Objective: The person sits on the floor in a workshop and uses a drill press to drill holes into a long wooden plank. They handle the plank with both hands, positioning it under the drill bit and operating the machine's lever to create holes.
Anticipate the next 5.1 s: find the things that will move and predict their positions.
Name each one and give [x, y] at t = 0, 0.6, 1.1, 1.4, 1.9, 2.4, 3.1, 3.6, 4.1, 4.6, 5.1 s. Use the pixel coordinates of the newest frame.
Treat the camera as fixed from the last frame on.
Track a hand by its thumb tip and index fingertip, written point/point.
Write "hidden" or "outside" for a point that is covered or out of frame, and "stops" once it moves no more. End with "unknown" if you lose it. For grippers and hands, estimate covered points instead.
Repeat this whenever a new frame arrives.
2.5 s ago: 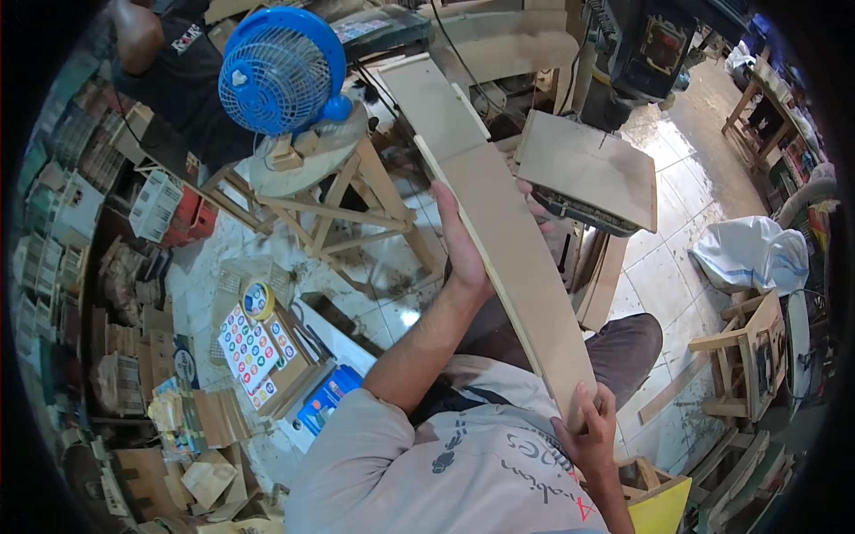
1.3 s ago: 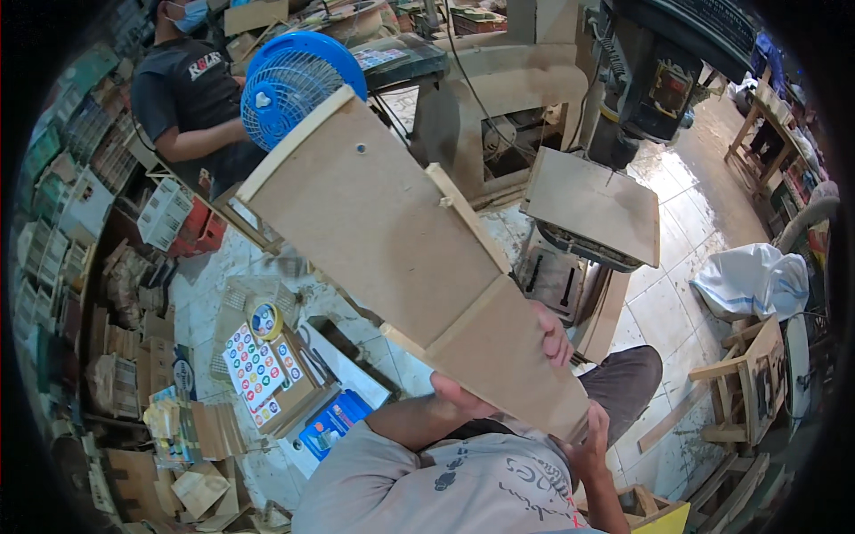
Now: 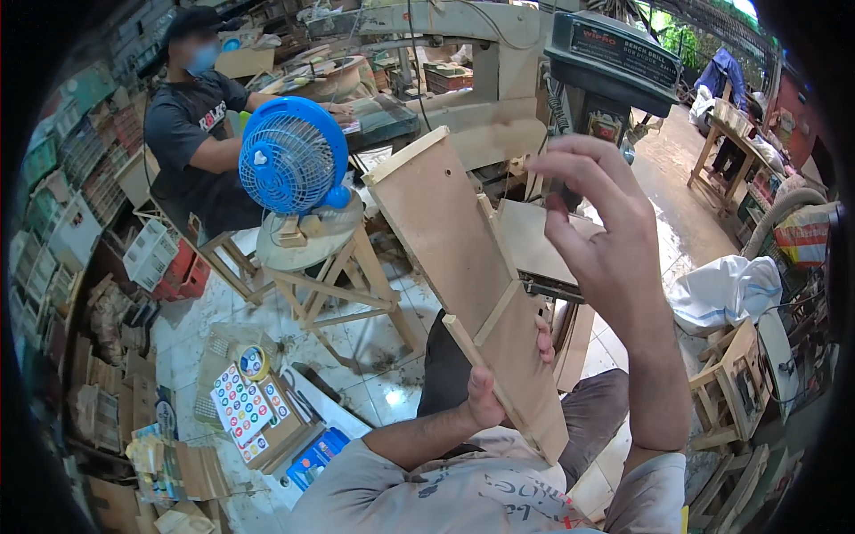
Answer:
long wooden plank with edge-strip jig: [484, 300] [482, 303] [498, 302] [505, 298] [521, 291] [486, 281] [483, 282] [483, 281] [509, 285] [515, 276] [518, 290]
left hand: [468, 371]/[540, 321] [478, 369]/[540, 310] [495, 388]/[556, 328] [495, 377]/[564, 326] [506, 349]/[560, 306] [512, 296]/[461, 246] [513, 289]/[472, 245] [510, 264]/[469, 230] [440, 245]/[510, 226] [440, 253]/[540, 239] [452, 272]/[541, 257]
right hand: [548, 205]/[546, 170] [543, 239]/[552, 211] [508, 418]/[556, 302] [508, 408]/[561, 298] [549, 357]/[571, 301] [522, 382]/[538, 340] [519, 379]/[531, 335] [505, 385]/[535, 327] [511, 380]/[559, 310] [509, 374]/[534, 324] [509, 368]/[532, 319]

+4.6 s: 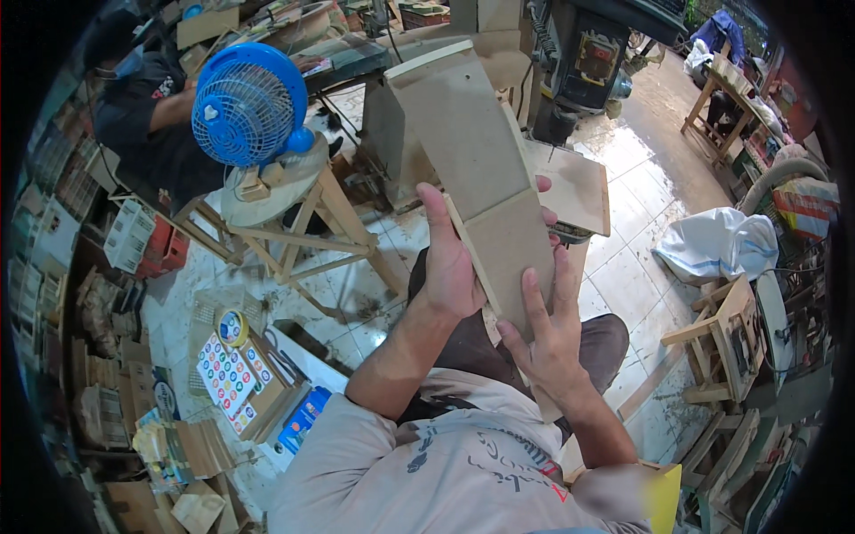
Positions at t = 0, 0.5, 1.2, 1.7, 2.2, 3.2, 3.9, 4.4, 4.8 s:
long wooden plank with edge-strip jig: [497, 214] [502, 229] [516, 236] [544, 257] [544, 261] [478, 256] [485, 290] [525, 260] [507, 233]
left hand: [404, 190]/[526, 170] [420, 211]/[528, 191] [462, 200]/[537, 192] [499, 250]/[563, 242] [506, 262]/[565, 246] [404, 186]/[449, 206] [418, 199]/[423, 211] [436, 202]/[453, 195] [455, 208]/[459, 197]
right hand: [496, 324]/[521, 269] [494, 319]/[519, 263] [522, 345]/[540, 308] [534, 339]/[552, 304] [538, 338]/[554, 297] [545, 376]/[547, 326] [554, 377]/[563, 344] [581, 346]/[585, 325] [592, 334]/[581, 319]

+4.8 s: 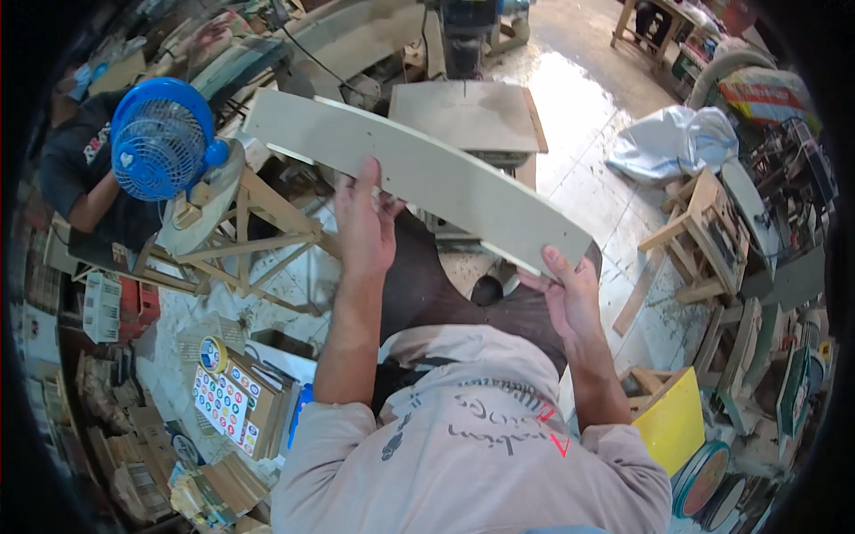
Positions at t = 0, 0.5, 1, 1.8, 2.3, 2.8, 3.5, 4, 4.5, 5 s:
long wooden plank with edge-strip jig: [427, 174] [414, 183] [414, 184] [417, 171] [406, 151] [427, 147] [494, 201] [371, 152] [366, 143] [377, 172]
left hand: [367, 165]/[371, 154] [407, 187]/[392, 179] [401, 187]/[390, 180] [408, 174]/[395, 168] [425, 168]/[408, 151] [447, 209]/[444, 175] [458, 270]/[464, 245] [377, 198]/[412, 187] [351, 158]/[374, 127] [366, 167]/[383, 127]
right hand: [550, 253]/[535, 241] [510, 38]/[523, 29] outside [549, 203]/[535, 204] [543, 207]/[533, 212] [510, 248]/[505, 205] [583, 113]/[569, 84] [465, 262]/[461, 142] [428, 318]/[440, 232] [448, 312]/[457, 241]

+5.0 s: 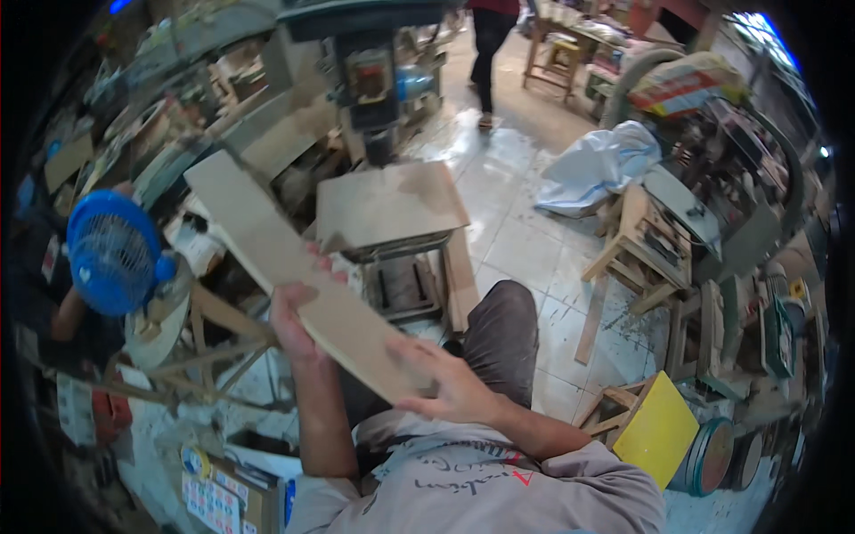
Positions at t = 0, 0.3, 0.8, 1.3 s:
long wooden plank with edge-strip jig: [310, 287] [334, 290] [289, 262] [330, 281]
left hand: [299, 284]/[309, 240] [316, 280]/[329, 240] [302, 308]/[301, 259] [334, 293]/[344, 253]
right hand: [399, 401]/[394, 337] [444, 368]/[430, 336] [439, 308]/[428, 294] [437, 238]/[438, 216]

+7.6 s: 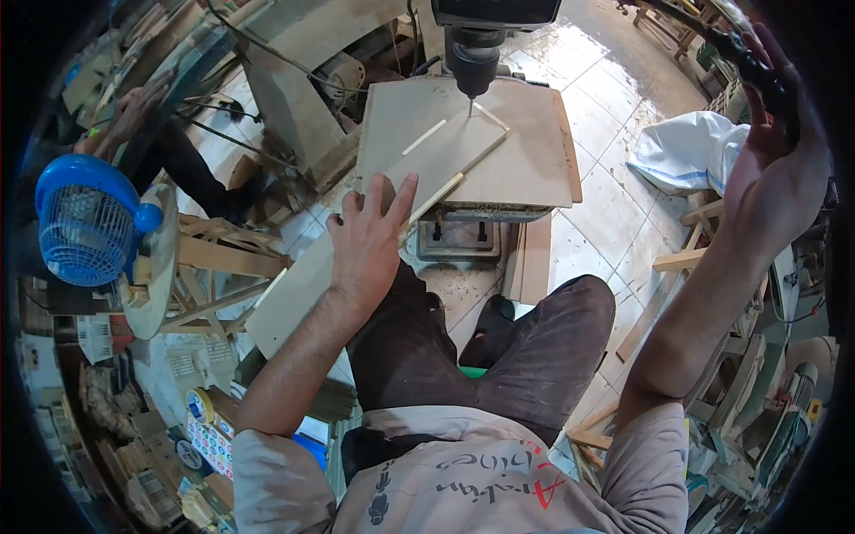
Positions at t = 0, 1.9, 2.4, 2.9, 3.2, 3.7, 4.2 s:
long wooden plank with edge-strip jig: [374, 220] [369, 238] [421, 309] [427, 292] [431, 261] [454, 208] [478, 163]
left hand: [372, 236]/[411, 180] [368, 255]/[405, 202] [426, 329]/[466, 319] [427, 321]/[433, 321] [395, 264]/[384, 233] [412, 155]/[380, 121] [448, 124]/[442, 98]

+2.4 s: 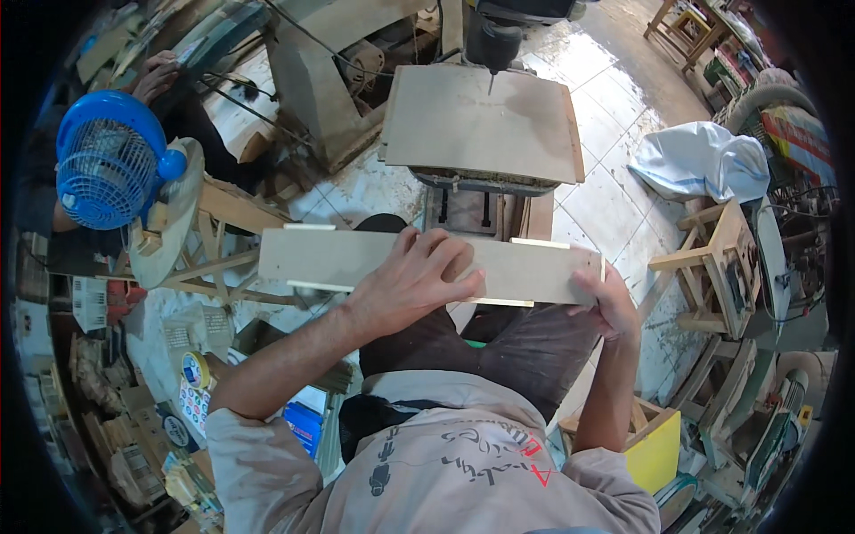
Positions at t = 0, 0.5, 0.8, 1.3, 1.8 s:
long wooden plank with edge-strip jig: [434, 267] [443, 248] [449, 217] [470, 178] [492, 143]
left hand: [438, 285]/[478, 275] [441, 274]/[448, 272] [415, 219]/[412, 183] [434, 128]/[406, 97] [466, 107]/[462, 84]
right hand: [580, 270]/[570, 253] [580, 329]/[567, 312] [567, 325]/[557, 301] [537, 283]/[531, 263] [551, 230]/[543, 216]

